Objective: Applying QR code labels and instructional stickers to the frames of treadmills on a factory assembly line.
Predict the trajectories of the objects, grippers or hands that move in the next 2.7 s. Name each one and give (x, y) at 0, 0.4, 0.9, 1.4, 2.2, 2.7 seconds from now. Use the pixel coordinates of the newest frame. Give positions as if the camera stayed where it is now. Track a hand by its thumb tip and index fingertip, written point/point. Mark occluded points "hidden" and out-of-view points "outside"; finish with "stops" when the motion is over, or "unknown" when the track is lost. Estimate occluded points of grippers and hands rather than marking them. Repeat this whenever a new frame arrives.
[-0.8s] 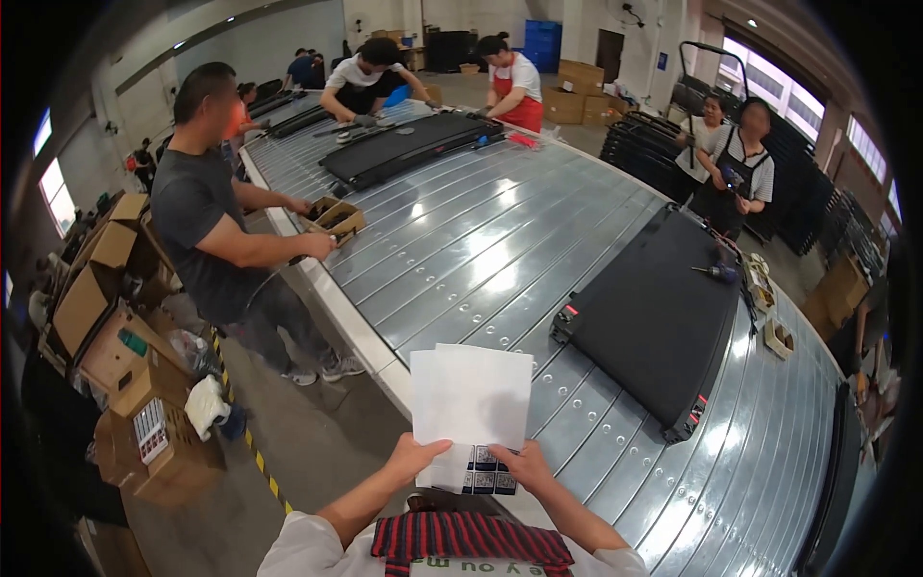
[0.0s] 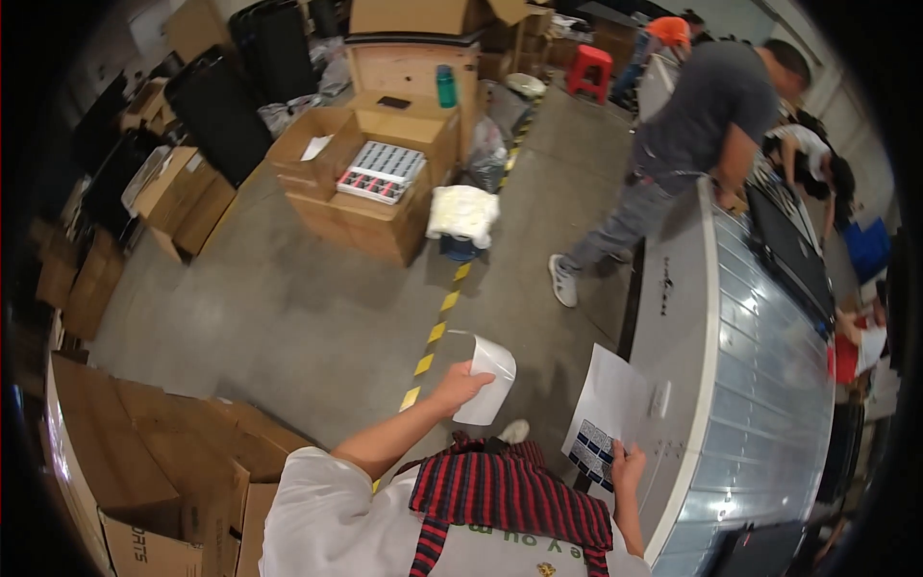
blank white backing sheet: (487, 379) (452, 238) (304, 142) (314, 169) (321, 149) (321, 149)
white sheet with blue QR labels: (604, 417) (544, 301) (505, 223) (476, 205) (507, 239) (523, 248)
left hand: (493, 376)/(495, 370) (435, 250)/(439, 245) (298, 139)/(299, 139) (319, 170)/(312, 174) (406, 212)/(394, 195) (379, 203)/(376, 204)
right hand: (617, 443)/(620, 442) (562, 319)/(567, 321) (525, 218)/(527, 217) (483, 199)/(489, 203) (515, 237)/(520, 242) (532, 248)/(536, 255)

